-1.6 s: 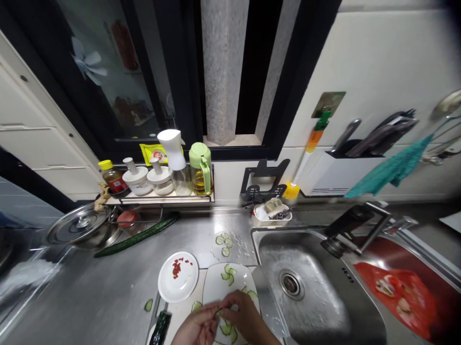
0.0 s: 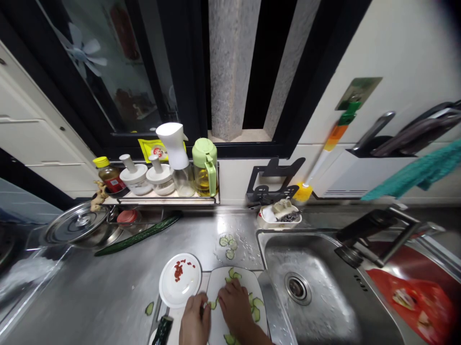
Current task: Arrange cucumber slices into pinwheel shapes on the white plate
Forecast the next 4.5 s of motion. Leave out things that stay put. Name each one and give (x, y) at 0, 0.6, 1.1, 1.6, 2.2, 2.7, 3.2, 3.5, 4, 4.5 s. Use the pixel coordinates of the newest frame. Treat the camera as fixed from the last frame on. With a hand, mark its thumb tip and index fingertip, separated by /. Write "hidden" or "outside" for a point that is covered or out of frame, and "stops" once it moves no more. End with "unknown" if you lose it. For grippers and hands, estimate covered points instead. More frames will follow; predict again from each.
small stack of cucumber slices: hidden hidden (200, 314) (200, 316) (212, 329) (216, 324) (213, 308) (215, 305) stops
left hand: (206, 301)/(208, 299) (204, 301)/(206, 301) (194, 315)/(194, 311) (194, 316)/(197, 315) (211, 325)/(213, 327) (216, 318)/(213, 319) (216, 311)/(213, 304) (210, 300)/(211, 303) (210, 295)/(212, 302) (209, 294)/(214, 301)
right hand: (221, 294)/(219, 299) (223, 297)/(221, 300) (232, 322)/(227, 322) (233, 329)/(227, 328) (220, 326)/(218, 325) (223, 328)/(221, 329) (225, 324)/(222, 322) (225, 314)/(219, 316) (226, 309)/(218, 312) (224, 308)/(216, 310)

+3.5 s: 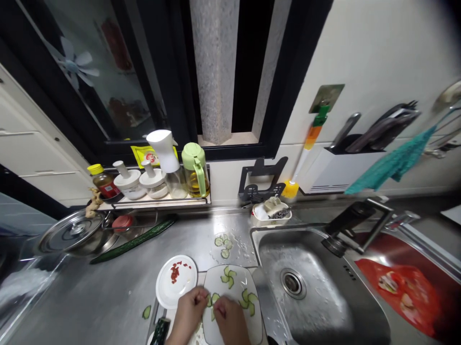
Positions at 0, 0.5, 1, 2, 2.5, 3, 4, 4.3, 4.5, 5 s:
left hand: (205, 297)/(207, 300) (206, 293)/(208, 299) (205, 292)/(210, 299) (184, 286)/(187, 285) (172, 282)/(173, 284) (183, 289)/(185, 294) (207, 302)/(211, 304) (208, 301)/(211, 305) (209, 301)/(211, 304) (209, 301)/(213, 301)

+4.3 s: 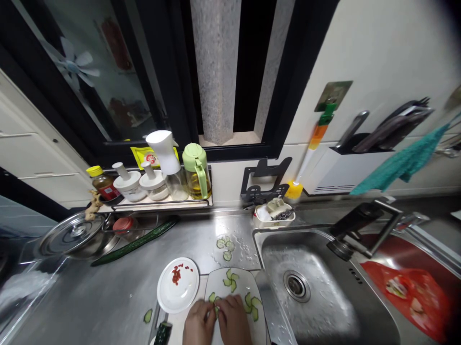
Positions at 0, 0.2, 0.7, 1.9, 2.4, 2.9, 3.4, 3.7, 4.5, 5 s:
left hand: (211, 305)/(213, 310) (211, 305)/(214, 308) (211, 306)/(215, 306) (177, 292)/(178, 292) (176, 285)/(177, 291) (199, 285)/(201, 289) (229, 280)/(232, 289) (228, 280)/(231, 288) (228, 280)/(233, 282) (214, 283)/(216, 281)
right hand: (223, 309)/(215, 307) (223, 311)/(214, 307) (222, 311)/(215, 309) (225, 312)/(216, 309) (227, 319)/(220, 315) (237, 312)/(229, 310) (245, 293)/(236, 289) (242, 290)/(232, 285) (242, 289)/(232, 284) (242, 296)/(233, 293)

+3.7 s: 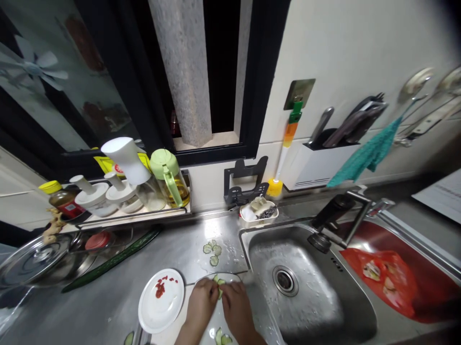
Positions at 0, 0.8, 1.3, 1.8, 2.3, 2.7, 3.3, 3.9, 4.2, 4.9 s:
small red chili piece: hidden hidden hidden hidden hidden hidden hidden hidden (178, 306) (212, 319)
left hand: (214, 286)/(217, 294) (213, 286)/(219, 287) (198, 291)/(202, 289) (155, 296)/(158, 292) (155, 301)/(158, 303) (162, 307)/(164, 317) (160, 305)/(163, 315) (161, 305)/(162, 313) (178, 308)/(177, 312) (208, 324)/(212, 326)
right hand: (228, 295)/(218, 291) (228, 294)/(218, 290) (228, 301)/(219, 299) (222, 319)/(215, 317) (227, 325)/(220, 323) (233, 330)/(226, 328) (232, 333)/(225, 332) (230, 333)/(225, 332) (213, 329)/(207, 328) (216, 324)/(213, 333)

